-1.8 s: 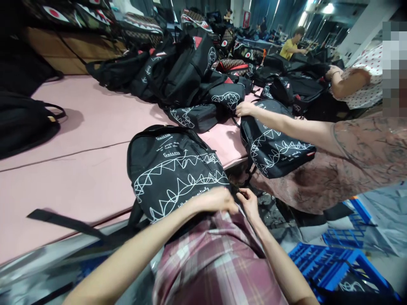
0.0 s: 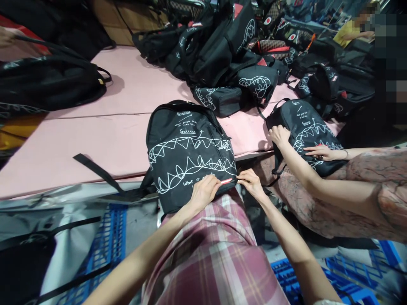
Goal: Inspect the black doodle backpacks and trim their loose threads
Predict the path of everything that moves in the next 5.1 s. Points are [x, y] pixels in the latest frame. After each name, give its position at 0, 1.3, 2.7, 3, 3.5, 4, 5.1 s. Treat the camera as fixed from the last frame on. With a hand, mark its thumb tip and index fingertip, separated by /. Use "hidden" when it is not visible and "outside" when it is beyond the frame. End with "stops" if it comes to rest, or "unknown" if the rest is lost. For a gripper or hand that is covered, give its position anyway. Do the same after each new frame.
black backpack with white doodles: [190, 155] [186, 155] [185, 156] [187, 156] [186, 161] [185, 175] [186, 166]
left hand: [220, 184]/[220, 186] [217, 187]/[216, 189] [218, 211]/[217, 208] [222, 226]/[218, 220] [181, 208]/[196, 197] [188, 206]/[194, 200] [210, 158]/[208, 163]
right hand: [238, 181]/[236, 179] [224, 187]/[222, 185] [239, 191]/[240, 186] [237, 187]/[237, 186] [230, 182]/[231, 180] [222, 174]/[220, 170] [222, 159]/[217, 152]

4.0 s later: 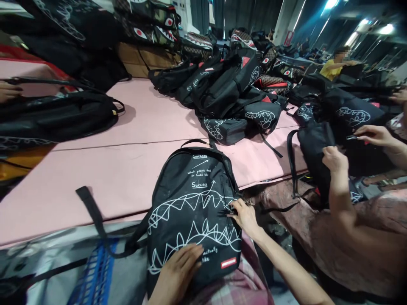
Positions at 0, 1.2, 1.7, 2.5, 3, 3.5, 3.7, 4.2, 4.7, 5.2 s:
black backpack with white doodles: [194, 216] [196, 207] [195, 217] [190, 212] [192, 208] [190, 211] [186, 214] [187, 215] [187, 219] [194, 218]
small black thread snips: hidden [238, 171] [238, 173] [239, 176] [244, 175] [231, 158] [235, 163] [229, 177] [229, 185] [238, 183]
left hand: [197, 259]/[204, 250] [220, 195]/[217, 200] [224, 217]/[224, 225] [221, 196]/[216, 202] [173, 162]/[164, 158] [157, 166]/[155, 163] [152, 168]/[153, 169] [149, 166]/[151, 170] [152, 167]/[153, 169] [159, 167]/[162, 169]
right hand: [231, 212]/[229, 208] [232, 195]/[227, 187] unknown

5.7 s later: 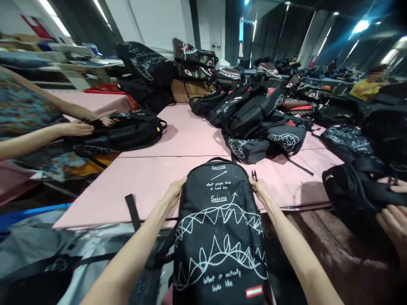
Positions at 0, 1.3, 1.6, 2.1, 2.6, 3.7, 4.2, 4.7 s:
black backpack with white doodles: [218, 230] [217, 230] [217, 233] [217, 233] [219, 232] [212, 242] [213, 238] [217, 230]
small black thread snips: [254, 177] [256, 276] [257, 276] [258, 284] [258, 286] [228, 207] [245, 208] [261, 210]
left hand: [190, 179]/[193, 180] [174, 280]/[174, 283] [169, 254]/[170, 250] [181, 273]/[178, 278] [210, 211]/[211, 212] [200, 222]/[197, 223] [204, 216]/[198, 222] [214, 208]/[214, 213]
right hand: [247, 179]/[253, 183] [252, 277]/[252, 290] [253, 275]/[254, 287] [259, 279]/[249, 287] [260, 283]/[250, 293] [229, 209]/[229, 207] [224, 172]/[219, 169] [260, 215]/[259, 213]

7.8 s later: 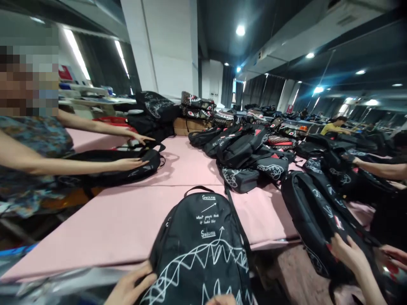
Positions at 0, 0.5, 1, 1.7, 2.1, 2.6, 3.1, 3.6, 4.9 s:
black backpack with white doodles: [202, 254] [219, 246] [202, 283] [196, 295] [207, 285] [207, 286] [206, 288] [208, 290] [202, 265]
small black thread snips: hidden hidden [216, 287] outside outside outside outside [202, 304] [251, 225]
left hand: [161, 265]/[151, 280] [217, 236]/[225, 225] [197, 266]/[218, 227] [185, 284]/outside outside outside outside outside [157, 275]/[166, 275]

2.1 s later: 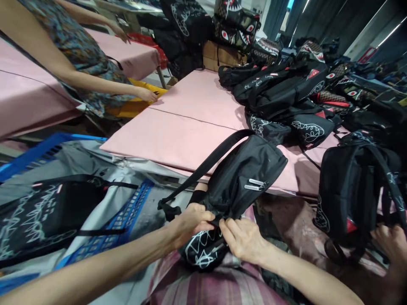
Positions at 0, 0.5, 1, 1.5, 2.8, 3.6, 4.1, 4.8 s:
black backpack with white doodles: [230, 197] [229, 197] [229, 198] [229, 199] [224, 184] [228, 194] [229, 198] [228, 191]
small black thread snips: [219, 244] [224, 242] [217, 212] [224, 205] [279, 169] [239, 213] [249, 217] [243, 220]
left hand: [216, 216]/[207, 219] [220, 219]/[209, 223] [220, 223]/[219, 225] [222, 222]/[214, 229] [190, 180]/[195, 182] [236, 194]/[256, 186] [237, 191]/[248, 186] [220, 224]/[221, 233]
right hand: [224, 232]/[219, 222] [227, 228]/[219, 223] [227, 211]/[217, 216] [219, 212]/[224, 215] [267, 171]/[262, 164] [245, 209]/[232, 208] [237, 225]/[236, 213] [247, 232]/[240, 232]

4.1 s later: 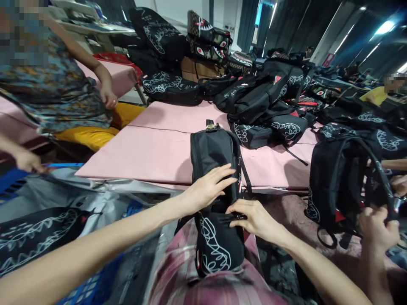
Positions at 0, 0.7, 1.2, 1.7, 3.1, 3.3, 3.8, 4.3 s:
black backpack with white doodles: [218, 202] [217, 195] [215, 196] [216, 182] [251, 147] [250, 149] [239, 148] [236, 145]
small black thread snips: [238, 216] [234, 220] [230, 223] [224, 219] [277, 150] [280, 148] [290, 121] [281, 106]
left hand: [225, 193]/[235, 186] [212, 228]/[214, 237] [217, 223]/[211, 224] [216, 118]/[210, 125] [262, 100]/[257, 125] [265, 105]/[258, 129] [222, 76]/[208, 92] [258, 138]/[259, 121]
right hand: [228, 225]/[226, 215] [239, 231]/[233, 233] [229, 219]/[224, 216] [234, 212]/[231, 209] [268, 140]/[267, 137] [271, 140]/[267, 142] [282, 114]/[285, 121] [285, 111]/[282, 109]

